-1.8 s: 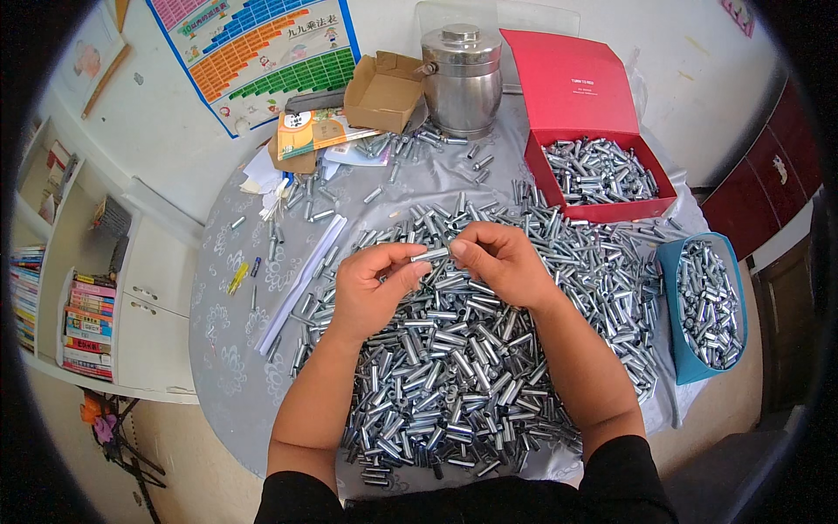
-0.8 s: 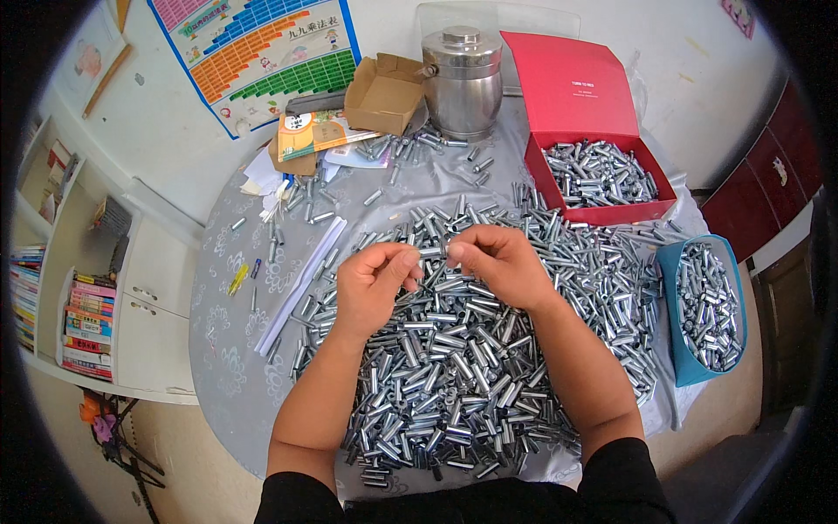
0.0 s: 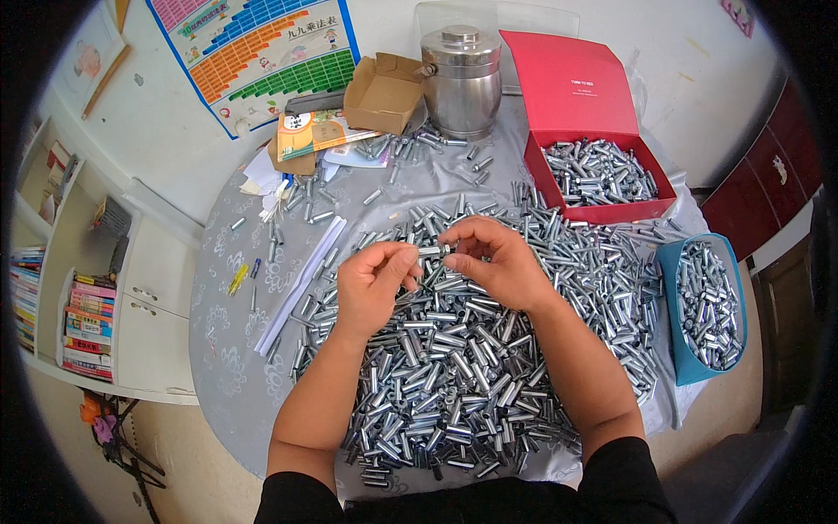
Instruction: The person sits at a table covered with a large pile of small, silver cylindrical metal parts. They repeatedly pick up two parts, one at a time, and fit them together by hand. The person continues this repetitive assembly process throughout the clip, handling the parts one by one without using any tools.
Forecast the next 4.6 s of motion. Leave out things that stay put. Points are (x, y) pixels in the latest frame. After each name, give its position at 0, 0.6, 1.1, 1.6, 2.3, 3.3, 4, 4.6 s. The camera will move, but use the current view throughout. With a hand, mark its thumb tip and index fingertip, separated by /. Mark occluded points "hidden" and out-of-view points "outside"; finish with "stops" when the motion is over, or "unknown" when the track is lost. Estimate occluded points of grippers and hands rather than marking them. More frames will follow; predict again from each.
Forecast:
left hand: (408, 252)/(414, 252) (407, 249)/(413, 260) (405, 245)/(411, 267) (412, 252)/(415, 250) (412, 257)/(411, 249) (465, 315)/(464, 297) (426, 266)/(423, 249) (414, 257)/(412, 247)
right hand: (445, 259)/(444, 243) (449, 265)/(448, 247) (449, 265)/(444, 246) (452, 259)/(449, 248) (451, 266)/(447, 249) (517, 200)/(488, 214) (458, 245)/(466, 268) (452, 256)/(447, 239)

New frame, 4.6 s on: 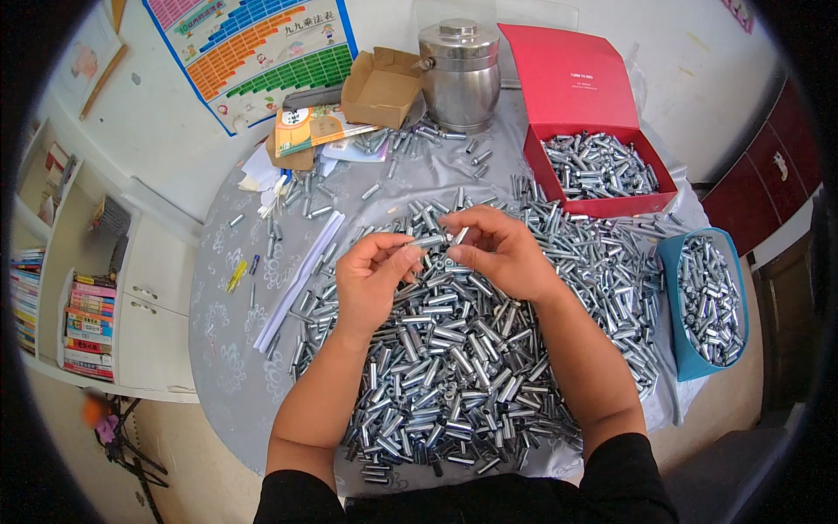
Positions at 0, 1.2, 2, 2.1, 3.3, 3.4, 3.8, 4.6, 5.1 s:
silver expansion bolt: (429, 241) (430, 241) (437, 249) (436, 249) (442, 246) (469, 238) hidden hidden hidden
silver expansion bolt: (450, 335) (450, 335) (450, 335) (450, 335) (450, 335) (450, 335) (450, 335) (434, 254) (437, 243)
left hand: (413, 251)/(412, 241) (413, 250)/(412, 242) (414, 250)/(416, 249) (410, 247)/(412, 246) (413, 253)/(413, 251) (409, 257)/(408, 254) (426, 341)/(433, 322) (423, 269)/(418, 255) (416, 253)/(418, 245)
right hand: (452, 250)/(447, 233) (454, 245)/(451, 227) (451, 264)/(449, 246) (452, 264)/(450, 244) (458, 249)/(454, 239) (470, 240)/(467, 232) (477, 226)/(471, 223) (455, 244)/(464, 261) (457, 243)/(457, 250)

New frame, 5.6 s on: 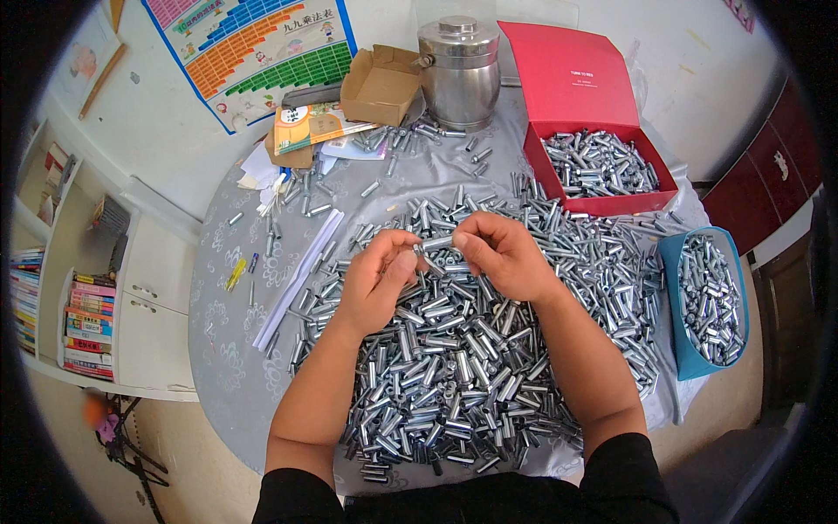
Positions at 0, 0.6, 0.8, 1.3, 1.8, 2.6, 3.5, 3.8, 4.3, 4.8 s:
left hand: (410, 254)/(414, 253) (415, 257)/(416, 258) (411, 254)/(417, 255) (411, 253)/(412, 269) (431, 267)/(425, 252) (464, 329)/(477, 306) (422, 265)/(418, 252) (418, 256)/(417, 249) (415, 249)/(413, 244) (414, 249)/(412, 243)
right hand: (457, 239)/(458, 250) (455, 241)/(458, 251) (456, 240)/(458, 250) (456, 239)/(459, 249) (454, 243)/(458, 253) (503, 203)/(479, 206) (454, 243)/(465, 257) (454, 248)/(457, 249) (450, 256)/(448, 236) (451, 248)/(449, 235)

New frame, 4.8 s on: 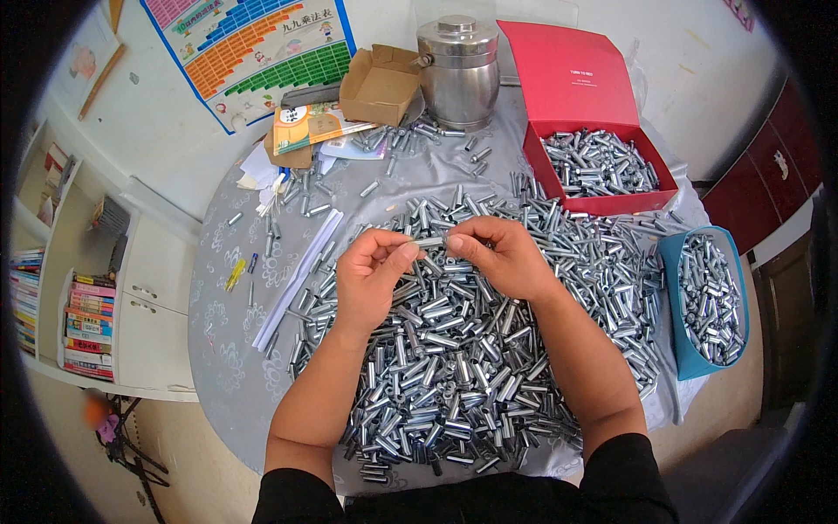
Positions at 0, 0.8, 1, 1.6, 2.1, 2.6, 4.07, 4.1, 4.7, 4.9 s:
silver expansion bolt: hidden hidden hidden hidden hidden hidden (464, 297) (456, 284) (431, 244) (428, 244)
left hand: (413, 249)/(411, 243) (411, 248)/(409, 242) (410, 247)/(409, 242) (408, 246)/(407, 241) (405, 244)/(405, 242) (405, 245)/(405, 239) (451, 300)/(459, 286) (441, 289)/(449, 274) (410, 254)/(413, 239) (408, 251)/(411, 237)
right hand: (450, 248)/(448, 234) (451, 249)/(448, 230) (450, 251)/(447, 230) (450, 255)/(446, 233) (452, 253)/(448, 225) (455, 244)/(453, 235) (500, 201)/(481, 212) (493, 204)/(476, 216) (453, 237)/(454, 244) (453, 253)/(450, 238)

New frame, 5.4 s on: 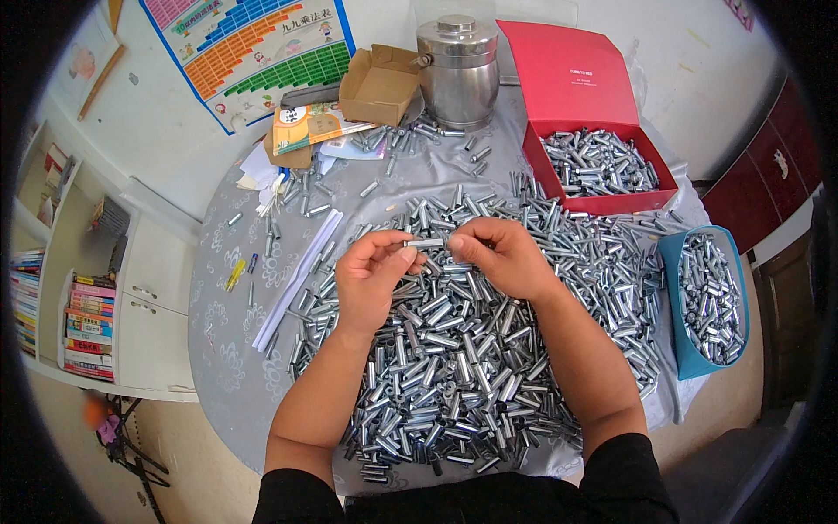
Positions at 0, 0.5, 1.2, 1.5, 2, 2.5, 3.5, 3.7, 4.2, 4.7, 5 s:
silver expansion bolt: (426, 244) (423, 243) (428, 244) (423, 243) (426, 240) (445, 244) hidden hidden hidden hidden hidden
left hand: (405, 251)/(408, 238) (404, 249)/(406, 237) (404, 249)/(406, 239) (400, 248)/(403, 237) (411, 252)/(409, 241) (413, 253)/(412, 252) (486, 343)/(494, 325) (474, 328)/(483, 312) (432, 271)/(430, 256) (423, 258)/(420, 240) (418, 251)/(415, 231)
right hand: (450, 254)/(448, 240) (449, 254)/(446, 235) (449, 260)/(446, 232) (453, 244)/(453, 234) (450, 245)/(449, 236) (462, 248)/(457, 234) (574, 174)/(509, 188) (568, 174)/(505, 190) (510, 187)/(483, 219) (450, 252)/(456, 252) (449, 258)/(452, 254)

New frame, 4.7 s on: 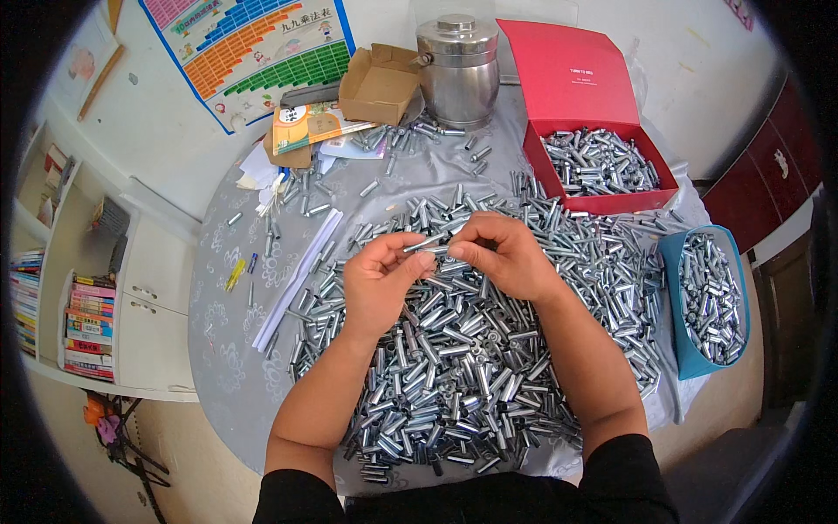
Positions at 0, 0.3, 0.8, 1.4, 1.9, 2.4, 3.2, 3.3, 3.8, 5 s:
left hand: (426, 257)/(423, 239) (421, 250)/(418, 229) (413, 245)/(418, 247) (410, 242)/(412, 249) (412, 244)/(414, 250) (409, 243)/(412, 250) (409, 243)/(411, 250) (409, 243)/(412, 250) (411, 243)/(414, 245) (417, 355)/(429, 339)
right hand: (454, 251)/(460, 251) (453, 258)/(456, 253) (451, 260)/(453, 243) (451, 254)/(451, 244) (451, 255)/(447, 242) (449, 254)/(446, 240) (451, 256)/(450, 244) (451, 259)/(450, 245) (451, 263)/(446, 235) (483, 218)/(470, 209)

